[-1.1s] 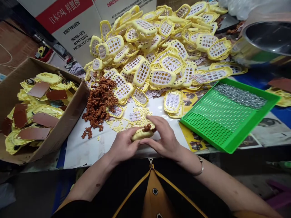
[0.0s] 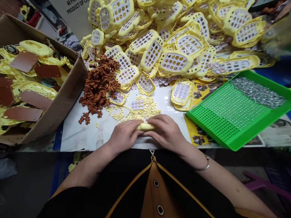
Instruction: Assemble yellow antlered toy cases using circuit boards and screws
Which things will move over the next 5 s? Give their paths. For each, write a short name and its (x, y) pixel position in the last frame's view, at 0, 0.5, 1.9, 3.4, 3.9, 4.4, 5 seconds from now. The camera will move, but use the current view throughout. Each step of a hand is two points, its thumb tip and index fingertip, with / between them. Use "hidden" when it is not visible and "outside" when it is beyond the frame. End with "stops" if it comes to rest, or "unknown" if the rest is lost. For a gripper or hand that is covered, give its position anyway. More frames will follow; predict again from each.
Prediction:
yellow toy phone with brown antlers: (145, 127) (144, 119) (158, 130) (154, 139) (163, 135) (183, 140) (191, 133)
left hand: (140, 132)/(146, 124) (144, 127)/(143, 119) (156, 138)/(155, 126) (161, 150)/(162, 130) (162, 142)/(172, 132) (191, 133)/(191, 126) (201, 132)/(195, 128)
right hand: (146, 131)/(147, 124) (152, 125)/(155, 113) (164, 145)/(164, 124) (164, 146)/(159, 137) (165, 137)/(168, 137) unknown

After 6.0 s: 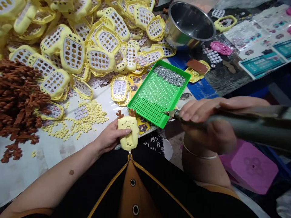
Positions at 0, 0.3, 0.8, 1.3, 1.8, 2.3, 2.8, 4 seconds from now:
yellow toy phone with brown antlers: (128, 132) (127, 136) (125, 136) (126, 136) (126, 135) (122, 137) (123, 139) (125, 129)
electric screwdriver: (239, 122) (216, 139) (207, 139) (238, 138) (253, 107) (243, 114) (197, 125) (249, 108)
left hand: (133, 131)/(132, 123) (133, 133)/(132, 124) (131, 133)/(131, 124) (132, 132)/(131, 124) (132, 132)/(131, 123) (128, 134)/(128, 127) (129, 136)/(129, 130) (124, 124)/(127, 118)
right hand: (210, 126)/(199, 123) (162, 155)/(170, 133) (125, 144)/(134, 138) (179, 146)/(184, 133) (188, 103)/(197, 97) (197, 113)/(202, 107) (133, 147)/(135, 133) (190, 106)/(195, 99)

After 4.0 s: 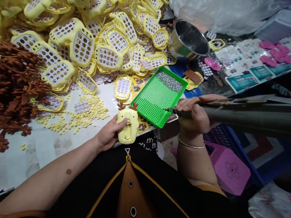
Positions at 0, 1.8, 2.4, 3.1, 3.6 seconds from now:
yellow toy phone with brown antlers: (128, 125) (121, 119) stops
electric screwdriver: (236, 114) (194, 150) (201, 159) (235, 109) (226, 116)
left hand: (128, 120)/(129, 115) (124, 118)/(119, 109) (124, 118)/(116, 106) stops
right hand: (193, 106)/(197, 101) (146, 144)/(150, 134) (154, 150)/(156, 145) (190, 102)/(195, 96) (196, 109)/(204, 105)

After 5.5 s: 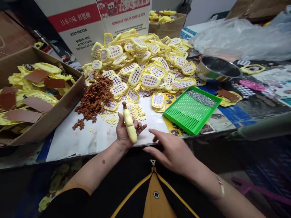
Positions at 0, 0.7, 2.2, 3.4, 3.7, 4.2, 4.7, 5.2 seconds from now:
yellow toy phone with brown antlers: (130, 125) (126, 140) hidden hidden hidden hidden hidden hidden
yellow toy case back shell: (37, 97) (37, 97) (37, 97) (67, 92) (89, 114) (86, 121) (85, 118) (85, 115)
brown and green circuit board: (38, 105) (38, 105) (38, 105) (82, 120) (95, 124) (109, 135) (106, 140) (103, 125)
left hand: (121, 110)/(134, 120) (121, 145)/(127, 138) (50, 136)/(59, 127) (39, 90)/(36, 95) (78, 124)/(93, 114) (60, 125)/(91, 114) (61, 118)/(90, 108) (70, 117)/(84, 105)
right hand: (147, 151)/(148, 136) (128, 143)/(126, 135) unknown

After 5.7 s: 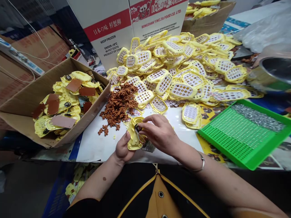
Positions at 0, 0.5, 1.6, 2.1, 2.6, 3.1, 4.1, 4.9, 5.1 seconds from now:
yellow toy case back shell: (135, 134) (139, 132) (140, 136) (134, 135) (141, 143) (143, 143) (138, 137) stops
brown and green circuit board: (148, 146) hidden hidden (149, 143) (149, 122) (147, 128) (142, 137) stops
left hand: (129, 131)/(139, 126) (133, 130)/(142, 126) (141, 131)/(143, 128) (138, 126)/(136, 125) (147, 136)/(145, 132) (146, 136)/(146, 131) (140, 133)/(140, 129) (138, 134)/(140, 130) (140, 133)/(140, 130)
right hand: (140, 131)/(139, 125) (146, 125)/(145, 122) (145, 130)/(139, 126) (164, 163)/(144, 142) (147, 120)/(150, 123) (153, 128)/(156, 125) (143, 140)/(149, 135) stops

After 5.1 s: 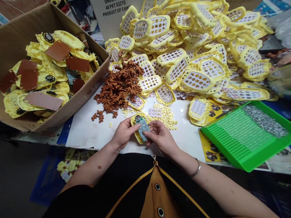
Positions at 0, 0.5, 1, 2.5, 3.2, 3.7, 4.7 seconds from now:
yellow toy case back shell: (140, 128) (141, 136) (141, 134) (139, 135) (138, 130) (140, 130) (139, 125)
brown and green circuit board: (143, 130) (147, 135) (144, 135) (141, 134) (139, 133) (141, 130) (140, 126)
left hand: (141, 125)/(141, 121) (144, 131)/(144, 127) (143, 128)/(143, 125) (138, 126)/(142, 124) (142, 124)/(142, 120) (143, 123)/(143, 118) (142, 119)/(138, 115)
right hand: (144, 131)/(148, 127) (145, 123)/(140, 119) (145, 125)/(146, 117) (141, 145)/(139, 131) (139, 141)/(137, 129) (146, 136)/(145, 118) (143, 135)/(145, 127)

